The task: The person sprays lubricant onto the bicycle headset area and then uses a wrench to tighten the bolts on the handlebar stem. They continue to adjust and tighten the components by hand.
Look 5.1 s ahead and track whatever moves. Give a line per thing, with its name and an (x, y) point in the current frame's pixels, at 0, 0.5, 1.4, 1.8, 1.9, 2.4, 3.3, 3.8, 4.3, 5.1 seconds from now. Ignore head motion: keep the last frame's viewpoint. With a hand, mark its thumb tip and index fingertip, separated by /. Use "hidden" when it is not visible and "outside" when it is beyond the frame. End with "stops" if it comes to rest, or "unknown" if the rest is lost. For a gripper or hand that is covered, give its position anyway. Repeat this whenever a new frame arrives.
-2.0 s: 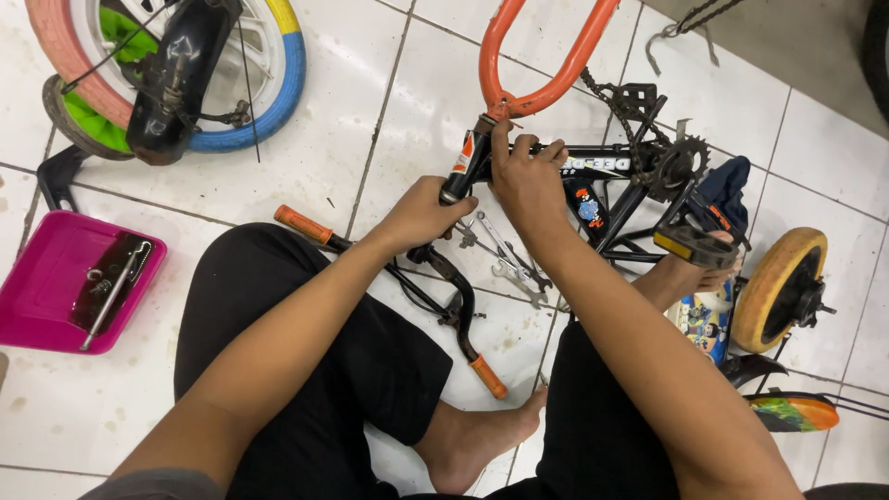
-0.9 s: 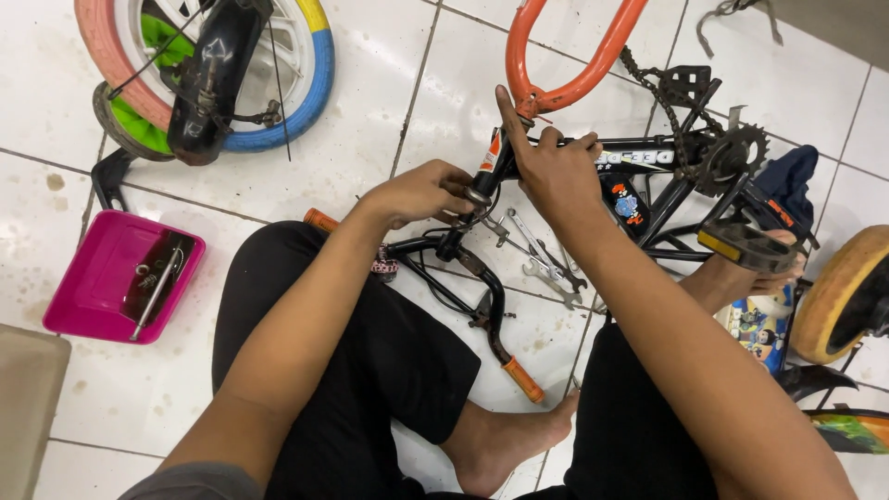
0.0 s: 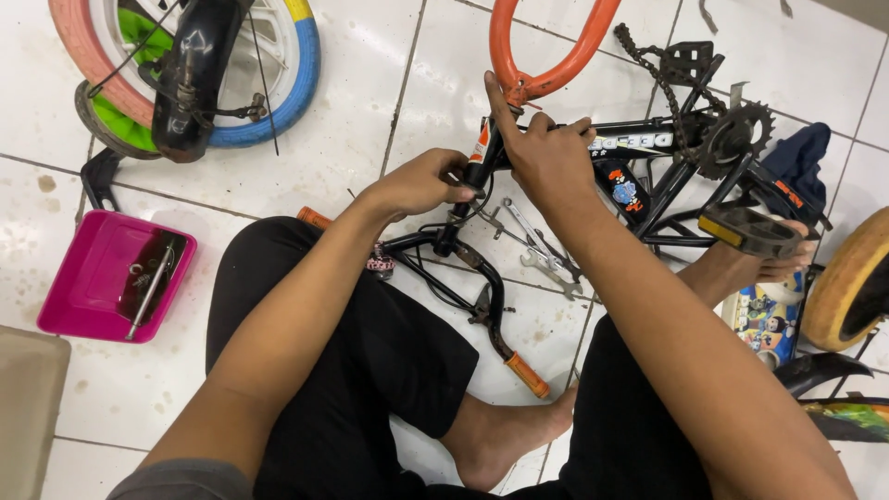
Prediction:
left hand: (475, 192)/(480, 186) (476, 188)/(484, 174) (476, 183)/(486, 162) (475, 185)/(477, 147) (476, 184)/(478, 144) (477, 182)/(477, 140) (480, 178)/(481, 135) (481, 174)/(477, 133) (479, 174)/(483, 154) (474, 175)/(484, 153)
right hand: (538, 149)/(492, 82) (537, 144)/(495, 76) (532, 160)/(499, 73) (533, 160)/(499, 76) (533, 160)/(500, 76) (542, 150)/(503, 75) (545, 144)/(508, 71) (540, 154)/(509, 70) (534, 164)/(504, 77) (533, 161)/(503, 78)

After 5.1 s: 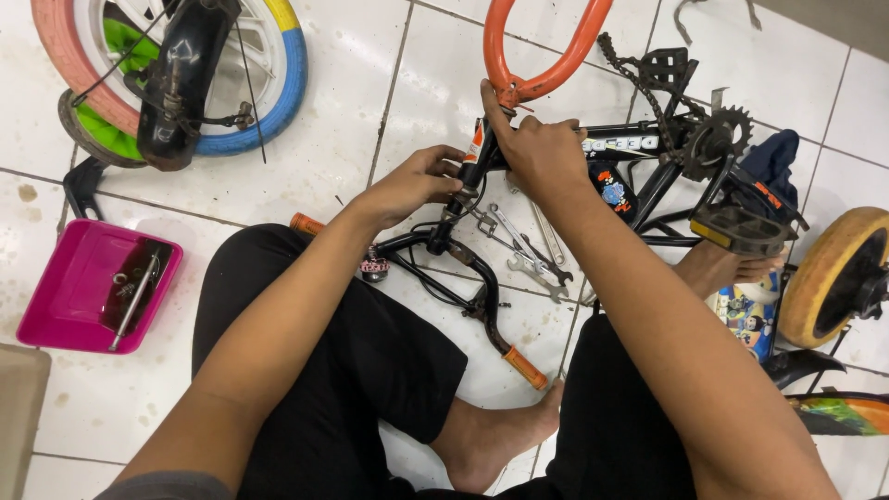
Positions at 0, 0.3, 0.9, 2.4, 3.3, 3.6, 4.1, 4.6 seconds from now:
black child's bicycle frame with orange fork and handlebar: (594, 143) (594, 143) (592, 147) (575, 142) (563, 146) stops
right hand: (517, 168)/(486, 88) (515, 170)/(491, 84) (513, 173)/(513, 96) (477, 209)/(487, 187) (471, 190)/(484, 195) (468, 186)/(483, 196) (468, 188)/(479, 201) (471, 194)/(488, 190)

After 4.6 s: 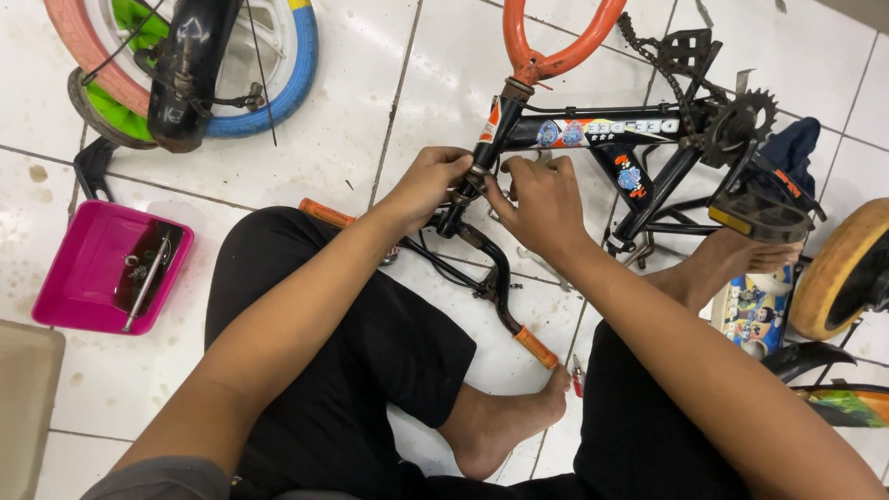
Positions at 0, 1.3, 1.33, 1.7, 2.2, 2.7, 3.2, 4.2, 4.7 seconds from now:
black child's bicycle frame with orange fork and handlebar: (586, 131) (550, 361) (550, 361) (550, 361) (550, 361) (550, 361) (663, 183) (586, 171) (630, 149)
left hand: (476, 156)/(478, 159) (443, 294)/(452, 281) (445, 293)/(451, 283) (432, 331)/(446, 311) (402, 390)/(415, 391) (378, 309)/(385, 295) (415, 253)/(419, 245) (427, 219)/(427, 214) (445, 272)/(459, 247)
right hand: (486, 179)/(503, 175) (517, 355)/(530, 292) (516, 354)/(532, 291) (516, 367)/(521, 292) (525, 364)/(531, 308) (501, 302)/(504, 249) (517, 256)/(540, 231) (531, 267)/(524, 252) (493, 192)/(522, 175)

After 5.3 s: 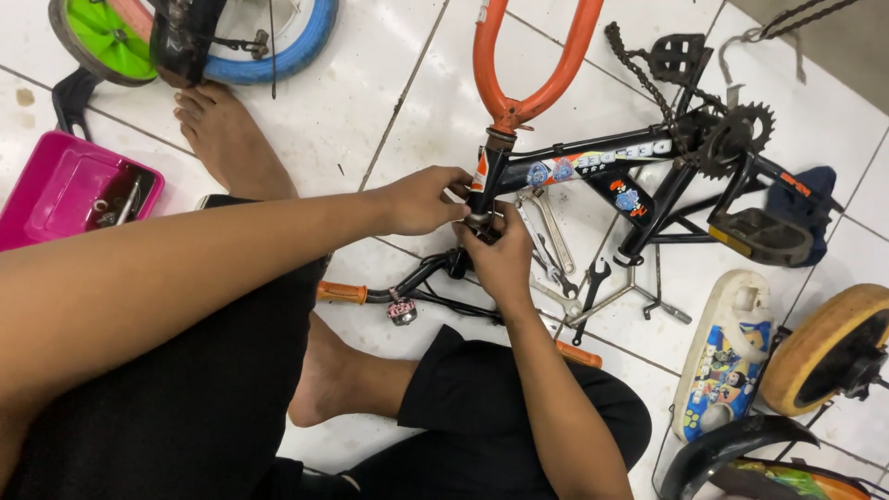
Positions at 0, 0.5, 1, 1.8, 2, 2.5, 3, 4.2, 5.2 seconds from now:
black child's bicycle frame with orange fork and handlebar: (578, 162) (565, 152) (572, 155) (582, 152) (582, 152) (584, 157) (584, 154) (593, 144) (599, 144)
left hand: (471, 208)/(476, 185) (473, 210)/(468, 186) (487, 184)/(472, 179) (495, 173)/(470, 175) (495, 174)/(470, 175) (498, 175)/(474, 174) (500, 172)/(477, 175) (499, 159)/(479, 164) (500, 156)/(479, 159)
right hand: (457, 227)/(481, 203) (486, 207)/(484, 198) (455, 206)/(475, 188) (486, 192)/(482, 196) (465, 197)/(466, 194) (473, 204)/(465, 197) (462, 205)/(468, 194) (474, 197)/(480, 175) (473, 193)/(481, 179)

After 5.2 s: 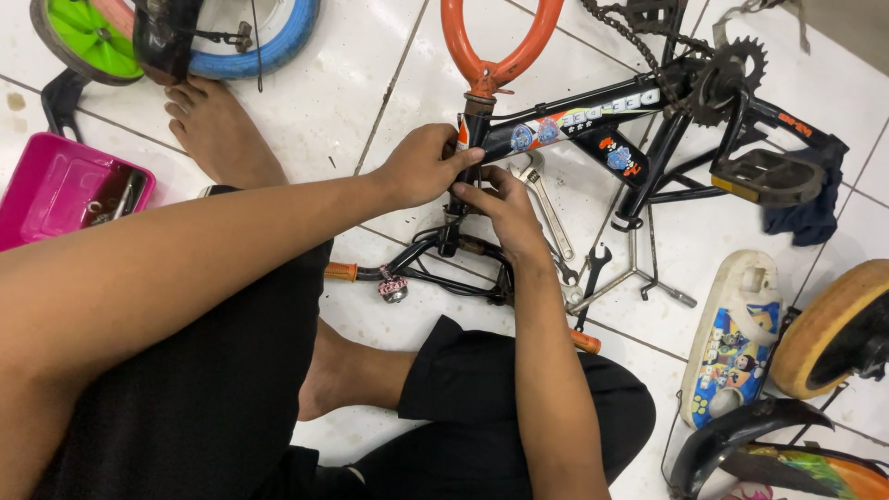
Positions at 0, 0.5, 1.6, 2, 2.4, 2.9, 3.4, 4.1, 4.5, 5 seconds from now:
left hand: (479, 146)/(461, 151) (477, 146)/(461, 152) (481, 151)/(464, 142) (481, 148)/(467, 140) (478, 152)/(470, 138) (471, 174)/(463, 139) (478, 158)/(464, 140) (474, 158)/(462, 143) (479, 165)/(468, 149) (484, 176)/(471, 160)
right hand: (451, 184)/(461, 170) (452, 185)/(459, 169) (444, 194)/(460, 181) (458, 186)/(478, 160) (475, 174)/(473, 168) (475, 182)/(476, 170) (464, 185)/(470, 159) (463, 189)/(464, 162) (466, 196)/(467, 162) (464, 200)/(469, 182)

